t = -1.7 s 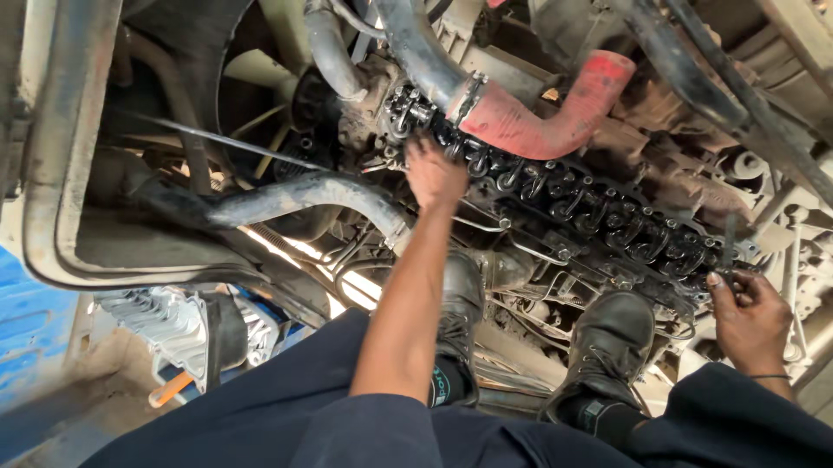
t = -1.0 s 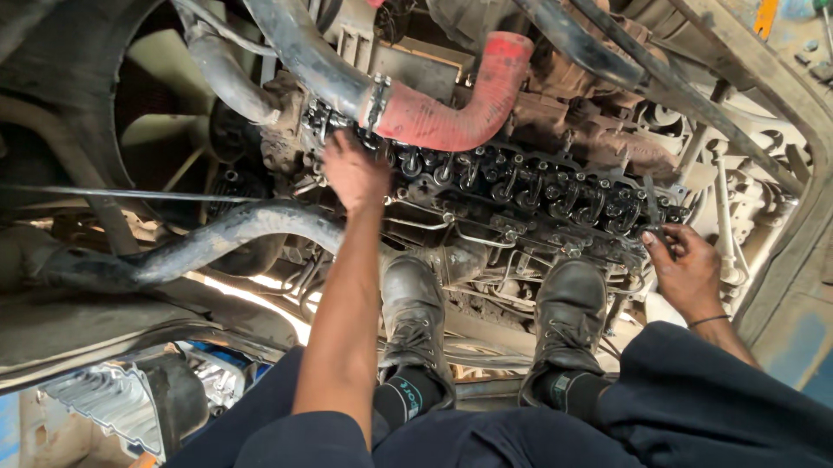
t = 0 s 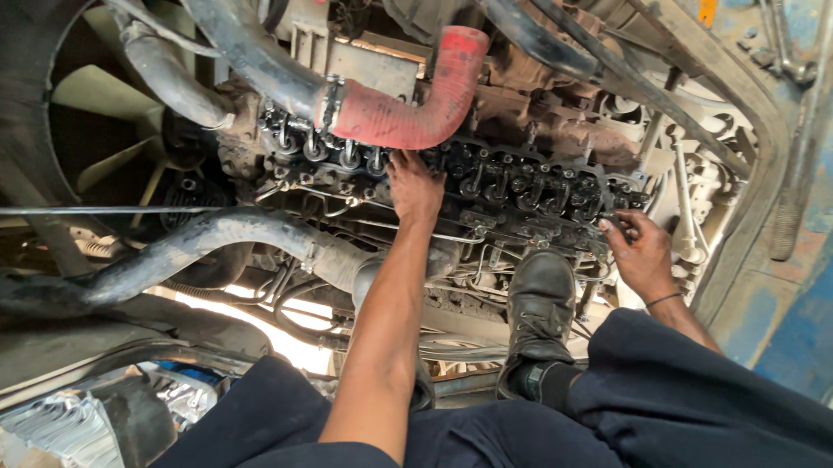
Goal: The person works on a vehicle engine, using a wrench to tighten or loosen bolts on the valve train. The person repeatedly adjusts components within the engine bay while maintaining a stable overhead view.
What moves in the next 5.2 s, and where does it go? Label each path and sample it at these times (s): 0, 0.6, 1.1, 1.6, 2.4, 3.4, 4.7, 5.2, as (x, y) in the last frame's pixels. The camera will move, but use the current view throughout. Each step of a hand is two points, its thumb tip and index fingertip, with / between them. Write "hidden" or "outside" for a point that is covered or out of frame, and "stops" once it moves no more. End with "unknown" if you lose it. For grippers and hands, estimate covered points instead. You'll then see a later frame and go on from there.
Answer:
thin metal feeler gauge: (608, 204) (606, 202) (616, 200) (599, 199) (587, 204) (582, 203) (584, 203) (573, 207)
left hand: (444, 175)/(401, 144) (445, 174)/(401, 143) (495, 191)/(470, 161) (457, 195)/(456, 189) (476, 188)/(463, 192) (475, 188)/(465, 189) (501, 188)/(491, 190) (503, 189)/(492, 192)
right hand: (603, 225)/(613, 215) (603, 223)/(612, 213) (609, 221)/(619, 213) (595, 219)/(602, 210) (585, 224)/(590, 219) (581, 224)/(588, 213) (584, 225)/(592, 217) (575, 230)/(581, 222)

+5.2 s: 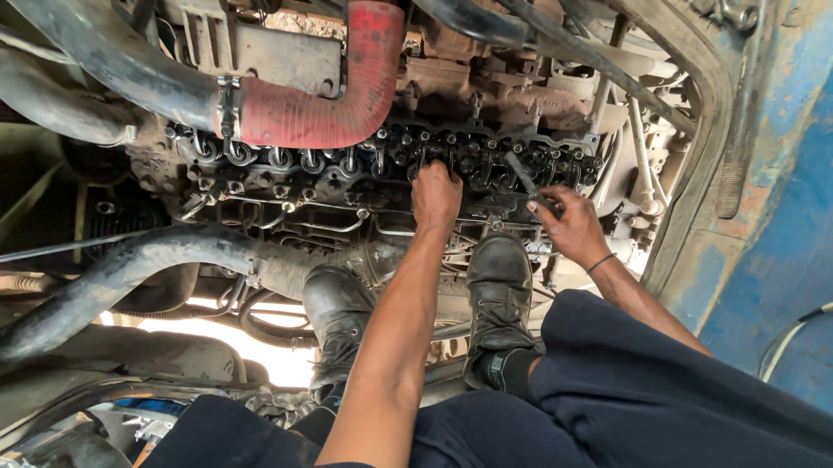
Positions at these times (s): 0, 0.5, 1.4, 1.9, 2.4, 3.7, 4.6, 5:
thin metal feeler gauge: (528, 183) (488, 197) (479, 187) (478, 186) (475, 182) (480, 192) (489, 194) (458, 189)
left hand: (455, 173)/(444, 177) (397, 179)/(388, 182) (428, 191)/(422, 192) (443, 184)/(441, 179) (442, 182)/(441, 178) (407, 195)/(403, 188) (411, 198)/(406, 193) (408, 193)/(407, 189)
right hand: (532, 208)/(538, 198) (500, 209)/(503, 192) (486, 194)/(496, 185) (486, 194)/(495, 189) (482, 191)/(495, 192) (488, 200)/(499, 192) (499, 203)/(513, 202) (471, 198)/(484, 196)

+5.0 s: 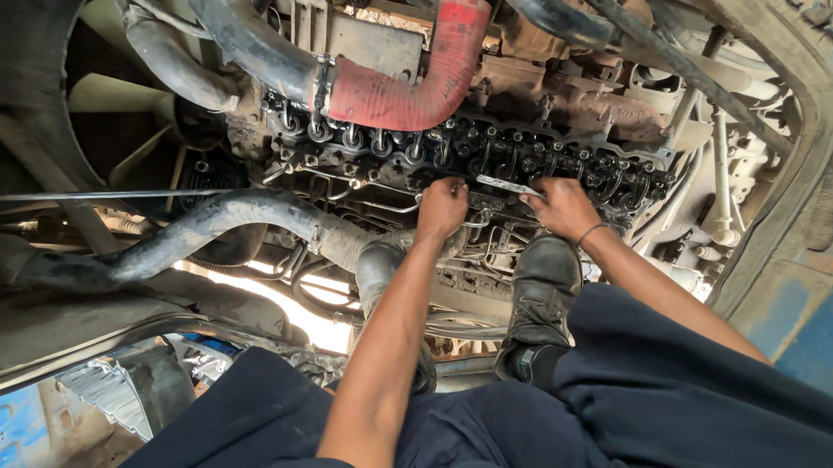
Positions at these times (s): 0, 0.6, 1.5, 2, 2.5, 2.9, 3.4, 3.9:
thin metal feeler gauge: (514, 187) (498, 183) (498, 187) (492, 186) (499, 186) (499, 181) (506, 187) (513, 189)
left hand: (464, 185)/(463, 182) (470, 180)/(468, 179) (471, 185)/(470, 170) (471, 185)/(469, 178) (474, 199)/(474, 174) (477, 195)/(468, 169) stops
right hand: (526, 197)/(539, 198) (506, 194)/(524, 193) (509, 201)/(523, 202) (500, 196)/(514, 196) (507, 203)/(519, 196) (502, 195)/(515, 198) (517, 202)/(525, 196) (528, 205)/(539, 201)

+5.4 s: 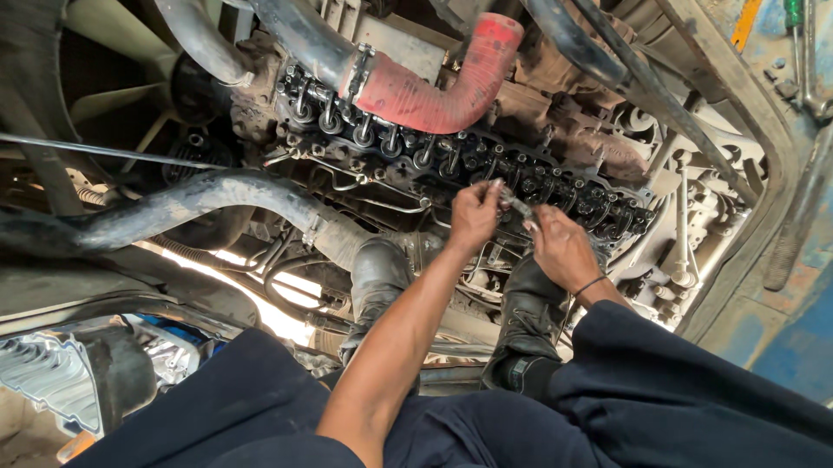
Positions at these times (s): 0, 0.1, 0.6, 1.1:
thin metal feeler gauge: (519, 208) (516, 210) (525, 204) (586, 196)
left hand: (500, 182)/(505, 196) (496, 184)/(500, 199) (499, 185)/(502, 198) (426, 168)/(421, 165)
right hand: (534, 226)/(537, 210) (534, 231)/(534, 210) (545, 223)/(547, 211) (589, 215)/(598, 203)

